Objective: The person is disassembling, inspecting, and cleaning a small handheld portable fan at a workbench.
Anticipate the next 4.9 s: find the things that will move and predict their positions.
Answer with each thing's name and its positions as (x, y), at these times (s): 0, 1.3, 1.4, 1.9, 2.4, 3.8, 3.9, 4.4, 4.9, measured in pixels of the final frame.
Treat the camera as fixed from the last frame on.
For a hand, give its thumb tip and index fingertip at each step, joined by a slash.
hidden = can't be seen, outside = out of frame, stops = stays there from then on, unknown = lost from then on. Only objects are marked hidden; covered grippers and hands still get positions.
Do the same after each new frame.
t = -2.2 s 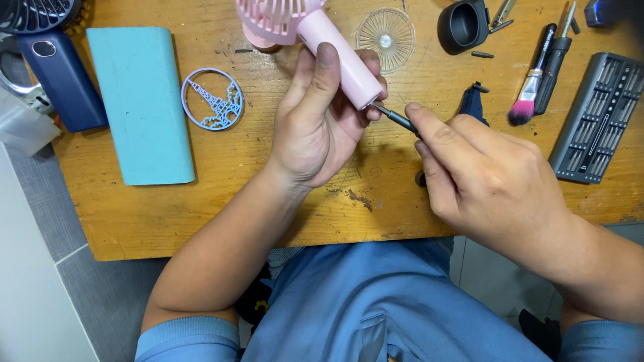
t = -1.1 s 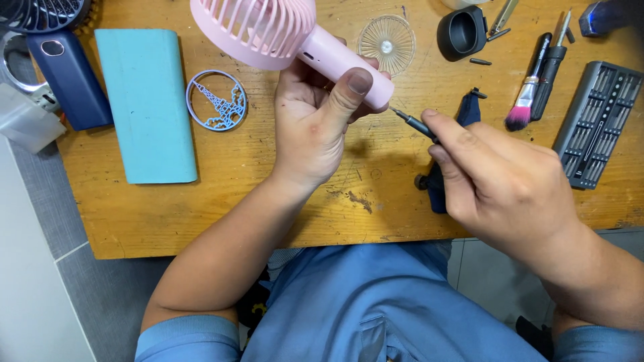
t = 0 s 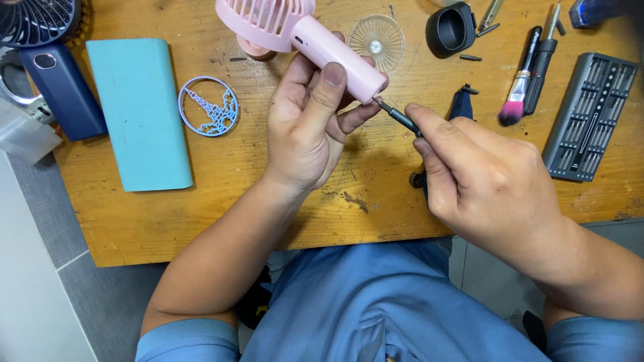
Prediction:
pink handheld fan: (294, 27) (284, 31) (287, 41) (285, 49) (305, 65) (312, 104) (310, 103) (302, 65) (319, 63)
dark gray precision screwdriver: (410, 124) (433, 129) (434, 132) (420, 127) (416, 116) (404, 114) (402, 115) (407, 121) (403, 114)
pink fan handle cover: (342, 55) (344, 56) (350, 60) (356, 67) (375, 78) hidden hidden (374, 85) hidden
left hand: (332, 76)/(337, 36) (350, 87)/(330, 38) (353, 92)/(341, 54) (364, 101)/(352, 76) (366, 106)/(358, 81) (350, 107)/(348, 89) (351, 107)/(349, 91) (360, 105)/(351, 90) (360, 104)/(345, 94)
right hand: (429, 140)/(413, 107) (444, 145)/(430, 109) (438, 150)/(437, 110) (432, 145)/(420, 112) (440, 136)/(424, 104) (430, 131)/(419, 100) (426, 132)/(416, 104) (424, 140)/(411, 108) (429, 135)/(416, 100)

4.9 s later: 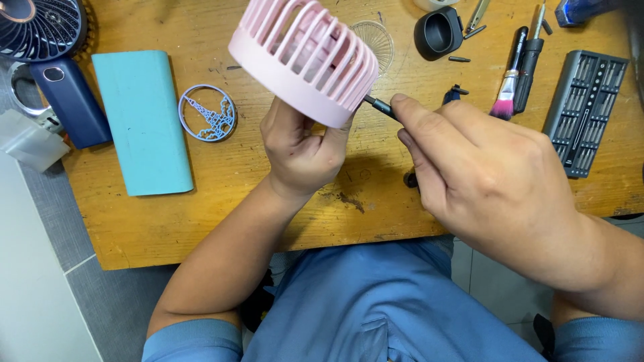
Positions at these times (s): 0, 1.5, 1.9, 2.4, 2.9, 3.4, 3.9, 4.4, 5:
pink handheld fan: (306, 64) (294, 43) (326, 59) (330, 59) (354, 70) (352, 75) (356, 78) (354, 83) (344, 82)
dark gray precision screwdriver: (388, 111) (382, 128) hidden hidden hidden hidden hidden hidden (409, 135)
pink fan handle cover: hidden (344, 74) (372, 96) (374, 98) (386, 114) (384, 124) (382, 127) (384, 133) (380, 126)
left hand: (349, 103)/(333, 94) (337, 96)/(336, 56) (361, 115)/(366, 94) (365, 118)/(368, 99) (374, 134)/(384, 101) (372, 143)/(381, 111) (368, 145)/(377, 122) (368, 150)/(371, 136) (365, 144)/(367, 115)
right hand: (415, 130)/(400, 96) (394, 114)/(392, 85) (379, 129)/(375, 99) (379, 131)/(376, 101) (384, 151)/(396, 123) (387, 163)/(391, 136) (387, 166)/(378, 136) (389, 172)/(376, 141) (384, 162)/(381, 124)

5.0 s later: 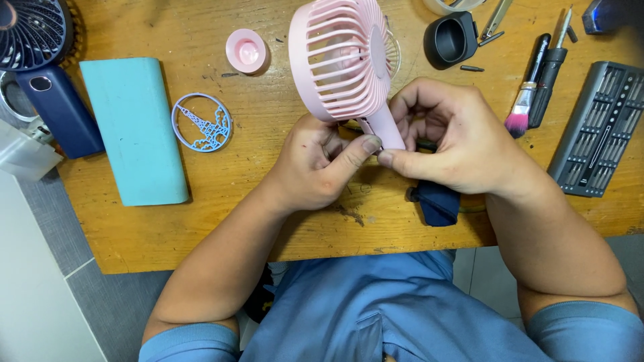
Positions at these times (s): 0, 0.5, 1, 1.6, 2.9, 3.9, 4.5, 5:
pink handheld fan: (349, 78) (389, 87) (387, 84) (393, 91) (347, 59) (398, 85) (383, 92) (380, 82)
pink fan handle cover: (386, 128) hidden hidden (400, 168) (426, 94) (440, 100) stops
left hand: (369, 146)/(373, 116) (374, 147)/(385, 101) (374, 149)/(389, 111) (384, 164)/(387, 96) (351, 127)/(365, 80) (379, 154)/(390, 109) (368, 154)/(369, 71) (364, 144)/(367, 64)
right hand: (389, 165)/(388, 125) (389, 148)/(380, 104) (389, 143)/(380, 103) (399, 161)/(383, 112) (416, 105)/(436, 78) (408, 123)/(461, 48) (428, 110)/(446, 50) (418, 115)/(436, 46)

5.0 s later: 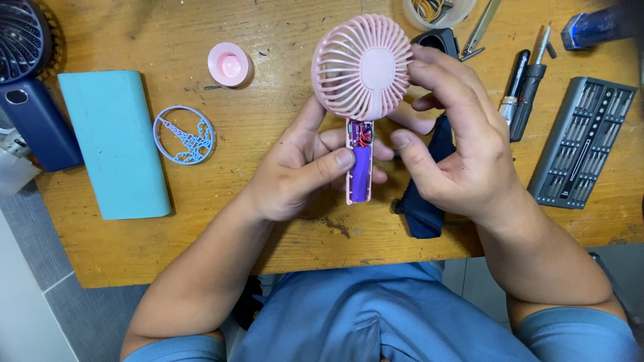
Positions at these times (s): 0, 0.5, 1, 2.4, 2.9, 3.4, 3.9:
pink handheld fan: (362, 99) (328, 90) (328, 83) (368, 126) (346, 111) (363, 117) (359, 116)
left hand: (348, 159)/(351, 81) (344, 149)/(354, 106) (342, 145)/(349, 96) (346, 169)/(376, 129) (313, 108)/(357, 103) (345, 133)/(371, 118) (339, 125)/(360, 111)
right hand: (401, 130)/(414, 66) (360, 173)/(379, 144) (360, 180)/(377, 147) (407, 131)/(409, 73) (383, 141)/(410, 92) (369, 140)/(391, 102) (370, 129)/(379, 94)

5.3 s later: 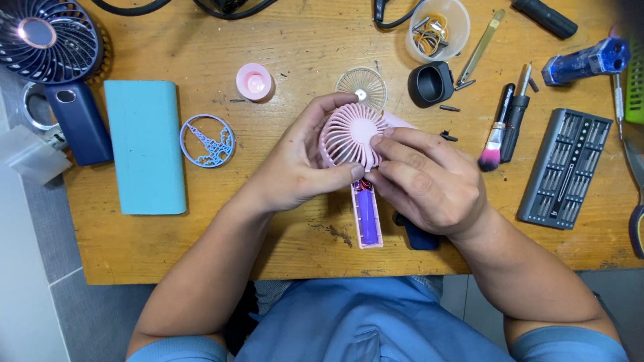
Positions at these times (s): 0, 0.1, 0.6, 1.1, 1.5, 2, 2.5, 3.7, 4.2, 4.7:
pink handheld fan: (358, 161) (359, 163) (359, 170) (359, 172) (329, 163) (337, 158) (328, 148) (301, 139) (307, 143) (318, 146)
dark gray precision screwdriver: hidden hidden hidden hidden (387, 167) (412, 164) (425, 153) (378, 155) (372, 150) (385, 149)
left hand: (354, 174)/(357, 99) (354, 176)/(358, 102) (349, 185)/(363, 112) (352, 187)/(369, 110) (318, 175)/(346, 94) (332, 175)/(341, 89) (324, 164)/(323, 80) (290, 132)/(350, 132) (289, 142)/(355, 127) (301, 140)/(361, 127)
right hand: (368, 170)/(381, 164) (370, 172)/(382, 166) (366, 177)/(381, 174) (367, 186)/(386, 164) (381, 178)/(391, 153) (429, 172)/(421, 150) (439, 162)/(437, 141) (396, 174)/(392, 158) (389, 181)/(383, 153) (396, 169)/(396, 153)

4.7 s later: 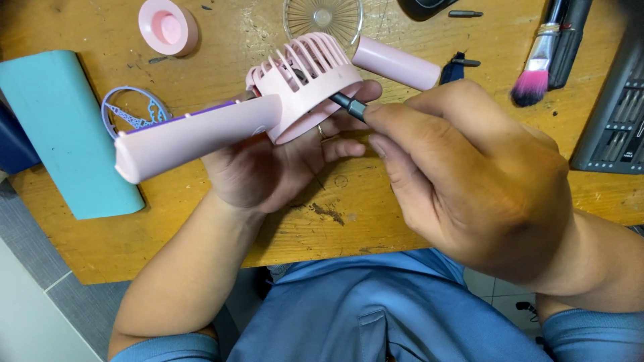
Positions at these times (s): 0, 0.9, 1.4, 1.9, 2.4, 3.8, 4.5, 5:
pink handheld fan: (272, 109) (294, 162) (298, 165) (300, 165) (300, 166) (306, 167) stops
dark gray precision screwdriver: (356, 109) (370, 152) (367, 155) (371, 154) (373, 154) (378, 155) (383, 155) (384, 158)
left hand: (238, 108)/(334, 67) (274, 182)/(294, 34) (278, 184)/(297, 41) (278, 185)/(299, 40) (280, 184)/(301, 41) (276, 179)/(318, 47) stops
right hand: (383, 131)/(379, 109) (399, 185)/(389, 170) (393, 188)/(388, 167) (394, 187)/(388, 167) (397, 184)/(388, 167) (395, 189)/(392, 174) (396, 186)/(395, 170) (401, 192)/(396, 174)

